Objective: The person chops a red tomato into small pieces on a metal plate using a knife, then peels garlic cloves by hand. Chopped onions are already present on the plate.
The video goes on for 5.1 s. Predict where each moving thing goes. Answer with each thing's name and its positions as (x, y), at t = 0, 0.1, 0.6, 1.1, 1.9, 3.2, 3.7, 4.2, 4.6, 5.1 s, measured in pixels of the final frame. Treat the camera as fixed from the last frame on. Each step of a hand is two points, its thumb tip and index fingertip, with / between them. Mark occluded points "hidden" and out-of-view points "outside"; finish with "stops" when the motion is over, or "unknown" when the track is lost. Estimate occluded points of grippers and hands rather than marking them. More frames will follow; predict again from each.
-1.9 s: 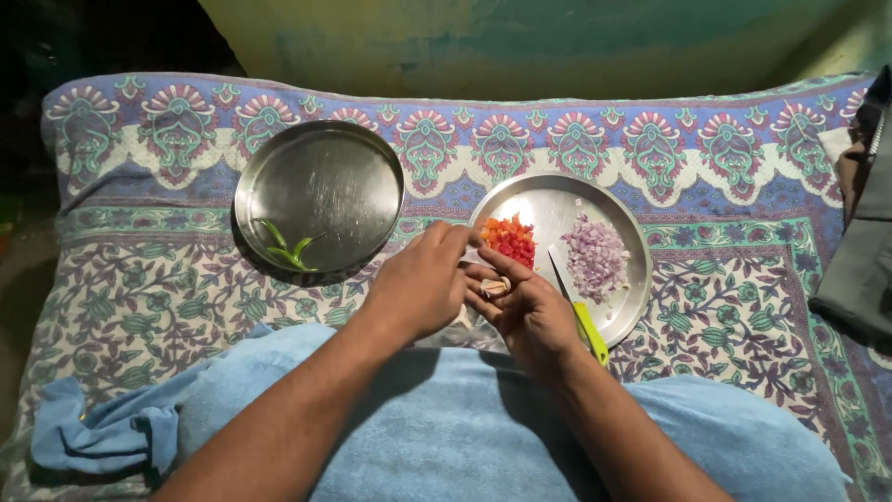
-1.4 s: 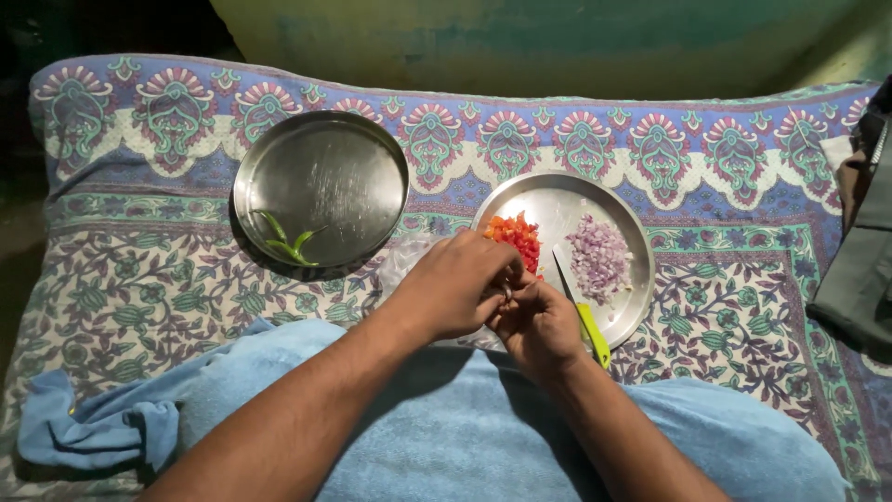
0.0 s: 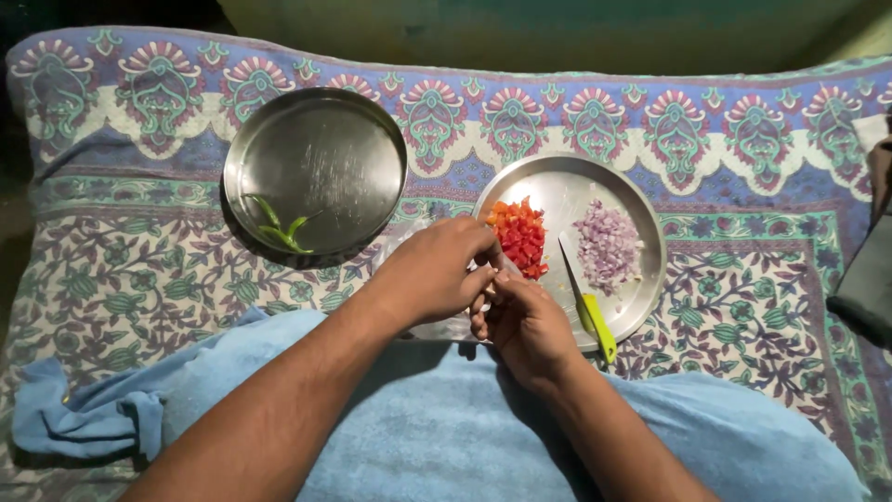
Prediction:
garlic cloves: (489, 290) (488, 289) (495, 272) (492, 274) (496, 280) (497, 271) (509, 273) (505, 274) (489, 234) (483, 242)
left hand: (488, 278)/(485, 261) (489, 273)/(486, 260) (488, 271)/(487, 260) (480, 274)/(475, 264) (480, 283)/(482, 269) (481, 272)/(483, 260) (488, 282)/(489, 269) (495, 284)/(494, 268) (486, 248)/(488, 236) (477, 245)/(489, 242)
right hand: (500, 268)/(494, 285) (497, 268)/(491, 282) (497, 277)/(495, 273) (492, 277)/(491, 272) (491, 282)/(492, 280) (497, 272)/(497, 270) (498, 277)/(499, 273) (502, 277)/(506, 274) (493, 285)/(494, 284) (476, 297)/(470, 291)

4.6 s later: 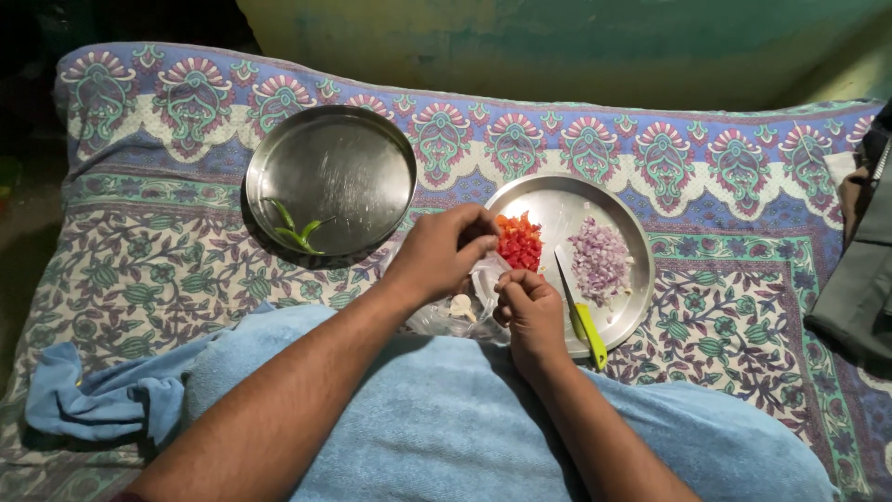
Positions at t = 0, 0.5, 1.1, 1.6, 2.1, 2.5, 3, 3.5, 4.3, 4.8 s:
garlic cloves: (496, 237) (490, 244) (491, 260) (501, 259) (498, 260) (499, 264) (508, 265) (491, 248) (496, 261) (499, 263)
left hand: (493, 249)/(495, 239) (485, 247)/(495, 245) (488, 268)/(482, 250) (495, 262)/(492, 259) (489, 262)/(487, 263) (491, 265)/(490, 269) (496, 273)/(498, 267) (486, 258)/(485, 250) (489, 267)/(487, 260) (488, 269)/(486, 262)
right hand: (496, 288)/(498, 286) (479, 300)/(474, 293) (494, 275)/(496, 267) (504, 266)/(504, 262) (496, 271)/(494, 267) (497, 275)/(493, 274) (512, 269)/(507, 270) (498, 281)/(498, 278) (497, 274)/(498, 268) (500, 274)/(501, 270)

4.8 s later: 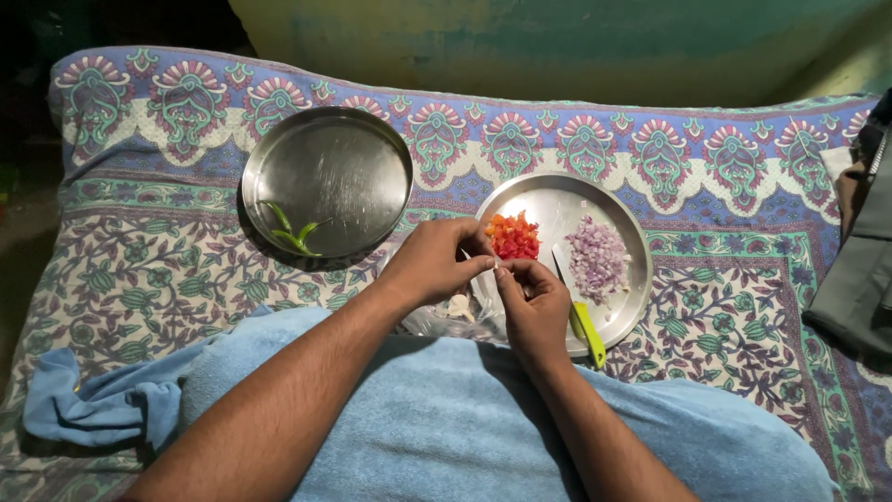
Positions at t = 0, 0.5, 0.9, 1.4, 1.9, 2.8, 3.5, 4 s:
left hand: (486, 269)/(484, 261) (490, 269)/(488, 264) (490, 265)/(489, 259) (495, 271)/(494, 271) (479, 245)/(485, 255) (491, 263)/(490, 265) (491, 270)/(487, 264) (493, 273)/(489, 265)

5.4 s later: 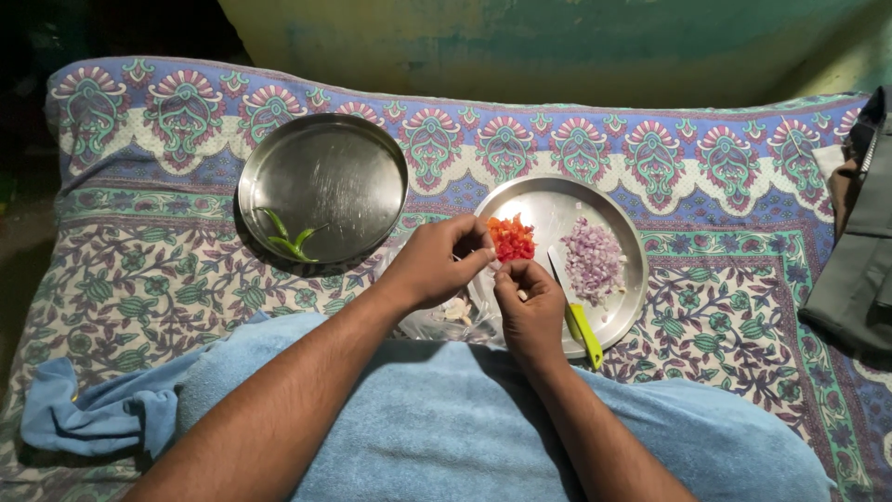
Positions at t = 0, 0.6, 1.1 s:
right hand: (498, 272)/(500, 271) (479, 302)/(478, 291) (500, 273)/(499, 273)

